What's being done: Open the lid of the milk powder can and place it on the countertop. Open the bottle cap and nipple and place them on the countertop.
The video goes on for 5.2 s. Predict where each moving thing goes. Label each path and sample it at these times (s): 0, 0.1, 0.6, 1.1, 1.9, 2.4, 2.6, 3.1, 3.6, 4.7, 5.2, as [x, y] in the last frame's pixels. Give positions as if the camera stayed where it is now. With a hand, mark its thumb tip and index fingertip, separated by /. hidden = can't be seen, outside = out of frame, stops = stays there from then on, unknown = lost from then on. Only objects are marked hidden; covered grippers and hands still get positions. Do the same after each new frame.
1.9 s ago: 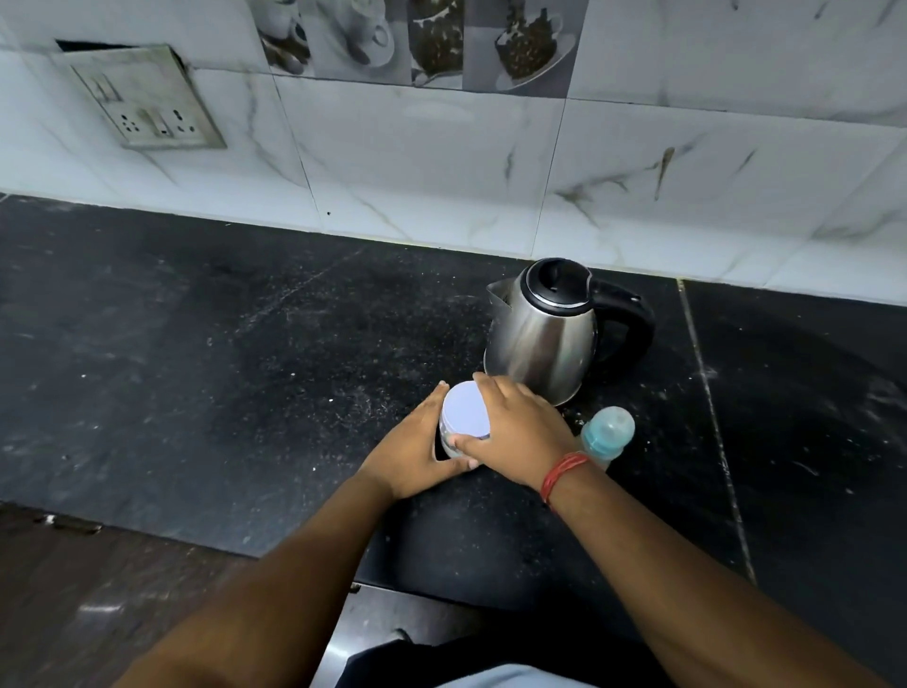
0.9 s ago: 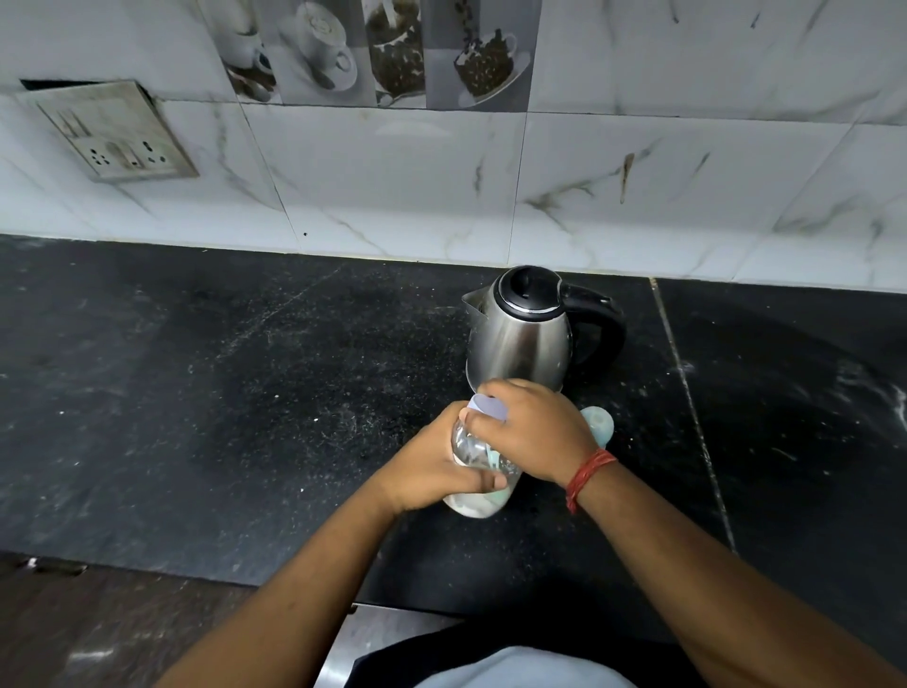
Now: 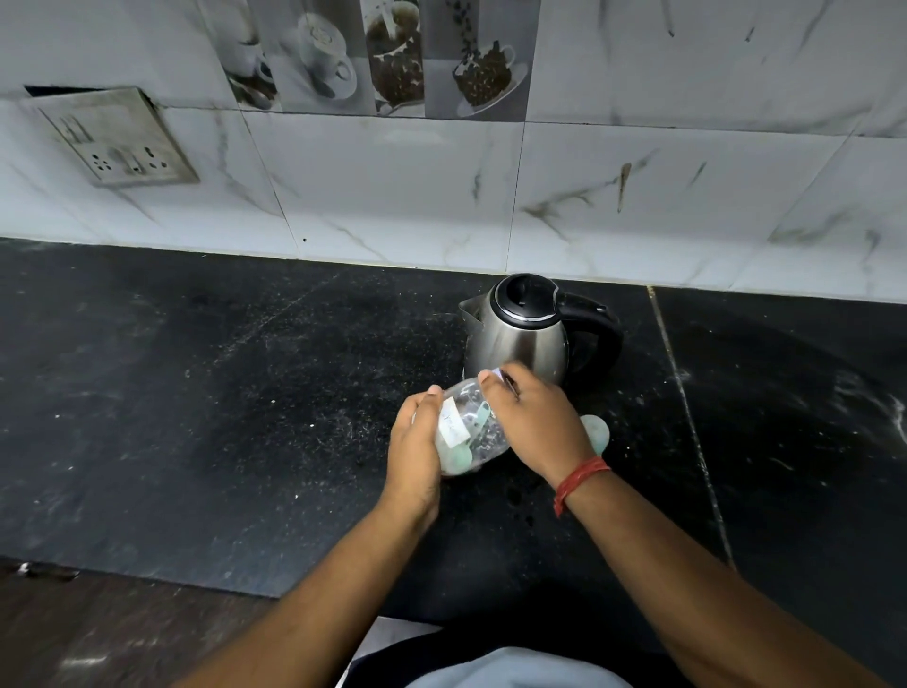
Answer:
clear milk powder jar: [468, 427] [467, 427] [462, 425] [463, 435] [475, 456] [473, 450] [469, 457] [469, 456] [466, 453] [408, 445] [409, 445]
lavender jar lid: [502, 379] [501, 379] [500, 381] [492, 393] [490, 414] [492, 415] [494, 436] [494, 432] [489, 430] [476, 459] [480, 463]
mint green measuring scoop: [463, 447] [463, 447] [468, 443] [470, 455] hidden hidden hidden hidden hidden [404, 439] [403, 438]
left hand: [439, 387]/[455, 401] [434, 390]/[455, 398] [436, 383]/[462, 391] [439, 398]/[479, 412] [497, 483]/[479, 400] [489, 486]/[474, 403] [489, 493]/[470, 405] [487, 494]/[473, 409] [484, 493]/[470, 408] [425, 483]/[395, 419] [412, 432]/[372, 371]
right hand: [484, 372]/[495, 396] [487, 375]/[500, 393] [485, 378]/[490, 364] [474, 394]/[477, 365] [476, 436]/[457, 387] [473, 441]/[481, 384] [502, 462]/[457, 398] [492, 465]/[461, 393] [490, 458]/[463, 390] [476, 487]/[494, 454] [485, 469]/[488, 433]

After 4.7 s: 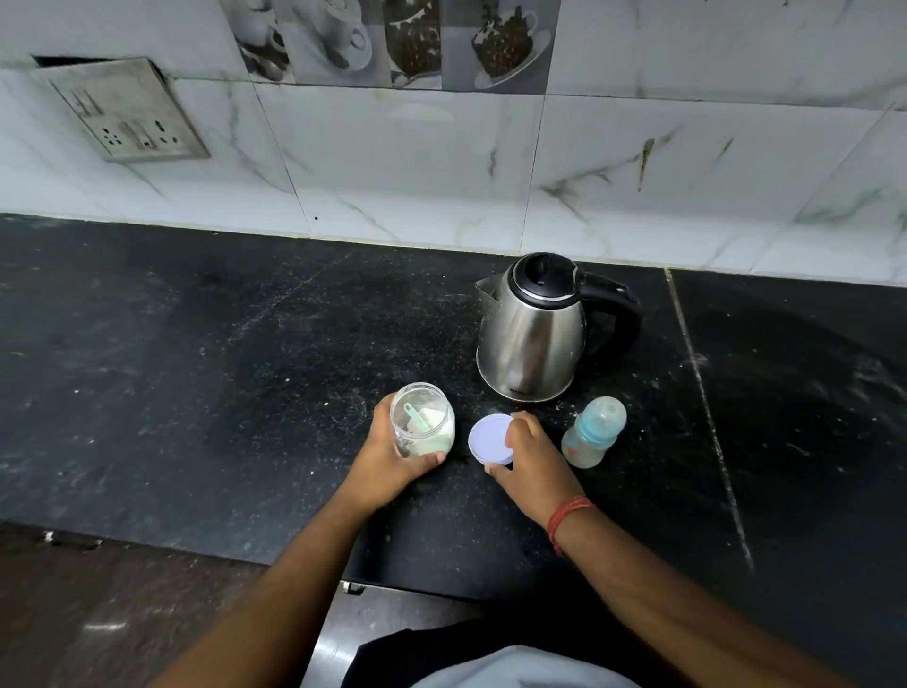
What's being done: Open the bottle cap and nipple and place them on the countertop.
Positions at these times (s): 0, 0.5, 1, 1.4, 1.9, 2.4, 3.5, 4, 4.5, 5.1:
lavender jar lid: [492, 438] [498, 442] [511, 438] stops
clear baby bottle: [584, 445] [584, 445] [588, 448] [578, 454] [570, 458] [543, 451] [571, 451] [586, 436] [548, 416] [552, 455]
translucent bottle cap: [605, 414] [605, 414] [605, 416] [609, 418] [616, 425] [658, 400] [669, 466] stops
bottle nipple with blue ring: [595, 428] [595, 428] [595, 430] [592, 430] [584, 441] [556, 418] [594, 409] [602, 386] [564, 376] [563, 395]
left hand: [439, 462]/[409, 399] [429, 411]/[388, 350] [549, 450]/[536, 371] [579, 474]/[563, 405] [585, 471]/[573, 424] [570, 465]/[561, 420] [596, 454]/[580, 406] [591, 458]/[615, 434] [569, 440]/[564, 395] [580, 473]/[583, 442]
right hand: [489, 467]/[508, 435] [500, 449]/[503, 414] [586, 438]/[597, 388] [587, 438]/[596, 395] [583, 413]/[598, 426] [624, 400]/[648, 388] [556, 408]/[560, 400] [566, 402]/[564, 392] [554, 393]/[558, 374] [573, 419]/[556, 363]

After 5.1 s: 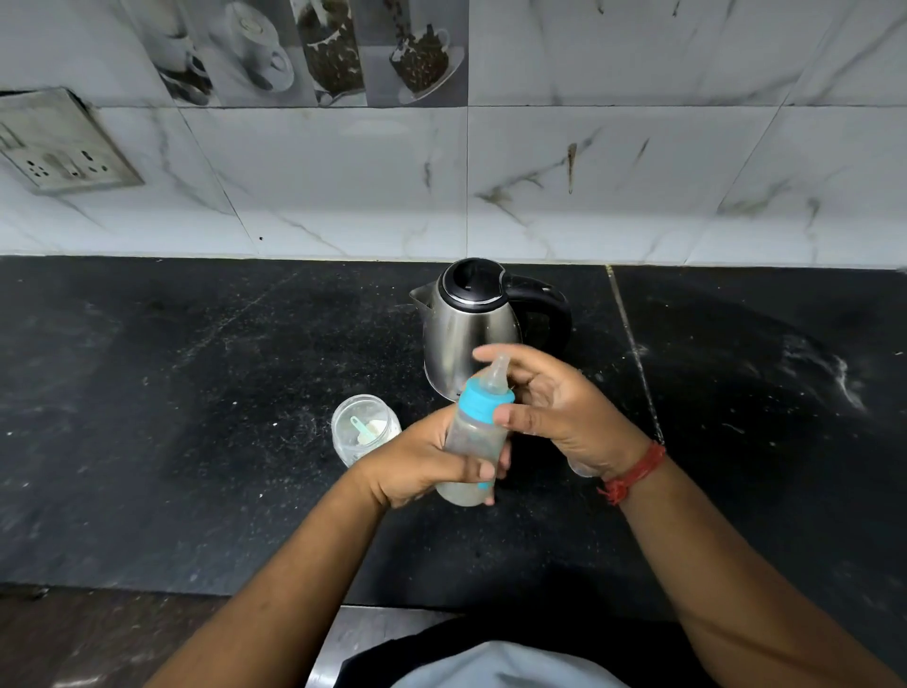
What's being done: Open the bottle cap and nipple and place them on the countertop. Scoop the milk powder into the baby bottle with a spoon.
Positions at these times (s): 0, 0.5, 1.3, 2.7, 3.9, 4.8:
clear baby bottle: [472, 454] [474, 434] [478, 434] [501, 439] [477, 439] [477, 439]
bottle nipple with blue ring: [488, 394] [489, 387] [499, 387] [542, 450] hidden [544, 447]
mint green measuring scoop: [363, 428] [363, 428] [363, 428] [363, 428] [363, 428] [380, 440]
left hand: [502, 469]/[508, 439] [501, 450]/[498, 398] [504, 454]/[501, 400] [509, 461]/[500, 415] [380, 421]/[352, 363] [393, 462]/[372, 394]
right hand: [494, 417]/[479, 364] [490, 412]/[508, 347] [487, 412]/[498, 350] [536, 467]/[536, 425] [431, 417]/[429, 366] [421, 425]/[392, 403]

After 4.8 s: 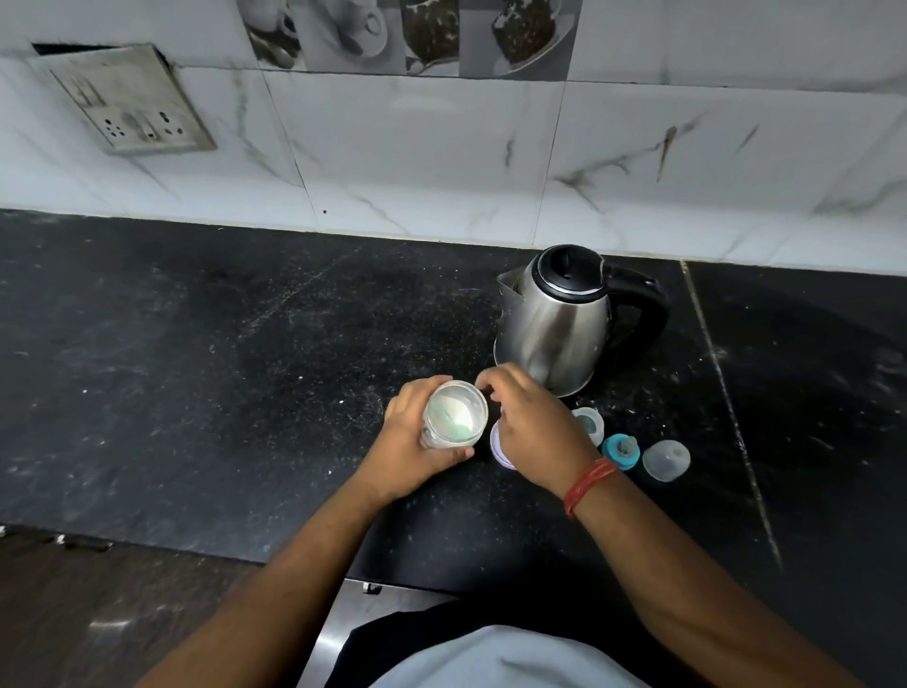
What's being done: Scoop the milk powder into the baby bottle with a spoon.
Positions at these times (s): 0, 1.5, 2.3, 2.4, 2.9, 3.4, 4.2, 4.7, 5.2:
clear milk powder jar: [452, 418] [518, 429] [512, 422] [512, 422] [506, 420] stops
mint green measuring scoop: [458, 428] hidden [526, 415] [526, 407] [524, 419] [520, 419] [518, 418] [525, 423] [510, 412]
left hand: [473, 452]/[453, 381] [533, 467]/[533, 396] [535, 455]/[512, 375] [536, 456]/[510, 375] [529, 455]/[506, 376] [528, 451]/[509, 371] [534, 454]/[509, 372] [532, 453]/[510, 375] [525, 453]/[498, 374]
right hand: [509, 417]/[478, 392] [539, 458]/[505, 439] [534, 401]/[529, 378] [536, 399]/[535, 385] [551, 409]/[540, 404] [528, 396]/[515, 401] [539, 430]/[541, 417] [521, 417]/[517, 408] [541, 401]/[538, 401]

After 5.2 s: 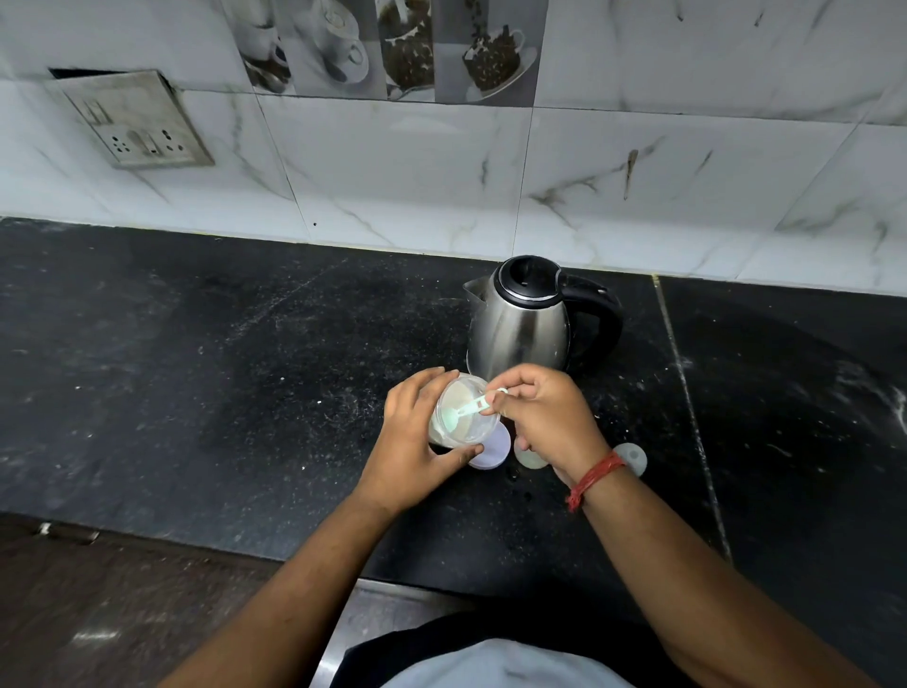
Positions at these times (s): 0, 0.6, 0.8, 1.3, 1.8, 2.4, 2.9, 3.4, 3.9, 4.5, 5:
clear milk powder jar: [461, 411] [454, 417] [453, 412] [442, 412] [416, 414] stops
clear baby bottle: [530, 455] [530, 455] [530, 455] [530, 455] [530, 455] [530, 455] [530, 455] [602, 435] [565, 410] [532, 402] [534, 407]
mint green measuring scoop: [468, 409] [460, 409] [458, 409] [452, 409] [463, 396] [497, 387] [589, 388] [617, 398] [568, 387] [542, 391] [553, 393]
left hand: [480, 447]/[457, 372] [476, 449]/[453, 376] [472, 445]/[456, 377] [464, 444]/[434, 375] [436, 441]/[409, 386] [426, 417]/[393, 367] [539, 453]/[518, 385] [565, 449]/[557, 409] [553, 426]/[540, 376] [545, 422]/[534, 376] [551, 430]/[542, 382]
right hand: [495, 398]/[491, 397] [466, 436]/[475, 431] [461, 435]/[461, 430] [480, 402]/[476, 401] [499, 398]/[494, 394] [533, 391]/[528, 387] [618, 403]/[619, 393] [657, 411]/[652, 402] [610, 384]/[604, 382] [571, 392]/[559, 391] [590, 394]/[578, 391]

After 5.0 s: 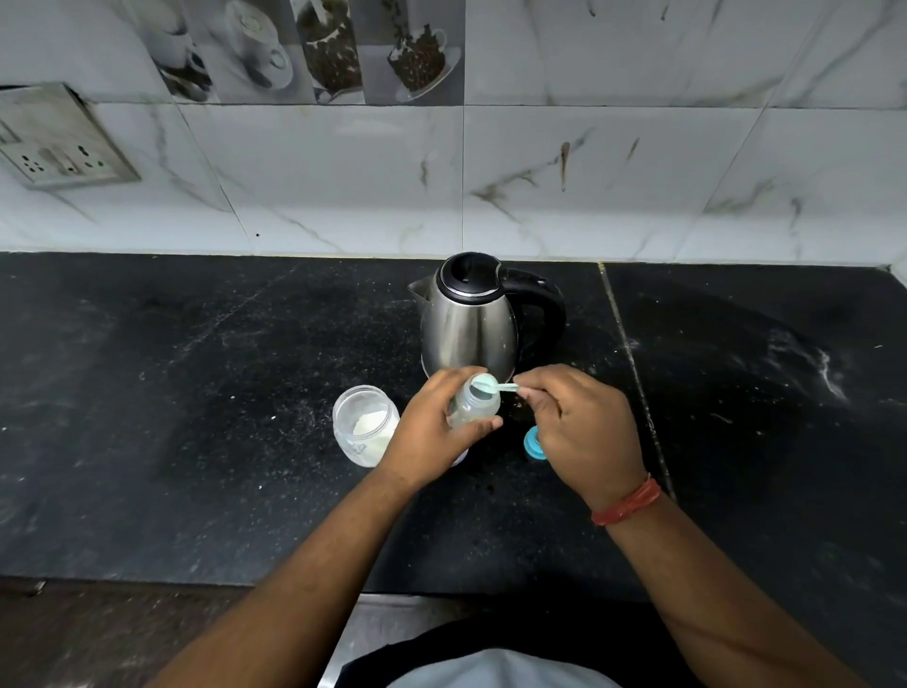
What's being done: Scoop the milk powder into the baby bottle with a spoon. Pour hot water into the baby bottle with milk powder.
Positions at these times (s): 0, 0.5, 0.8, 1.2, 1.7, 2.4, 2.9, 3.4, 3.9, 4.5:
clear baby bottle: [475, 401] [497, 418] [495, 425] [491, 431] [491, 431] [491, 431] [491, 431] [491, 431] [499, 427] [462, 387]
mint green measuring scoop: [497, 386] [557, 378] [575, 378] [549, 369] [422, 368] [391, 395] [371, 412] stops
left hand: [500, 421]/[489, 375] [519, 438]/[510, 401] [506, 444]/[503, 413] [499, 432]/[485, 383] [372, 405]/[349, 358] [368, 441]/[341, 382] [384, 402]/[366, 348] [497, 443]/[484, 383] [514, 445]/[509, 406] [483, 395]/[471, 357]
right hand: [530, 383]/[519, 381] [596, 383]/[592, 378] [616, 386]/[612, 378] [588, 375]/[583, 368] [455, 357]/[449, 353] [362, 402]/[361, 396] [426, 359]/[418, 350] [560, 325]/[574, 309] [540, 326]/[543, 303] [529, 334]/[526, 312]

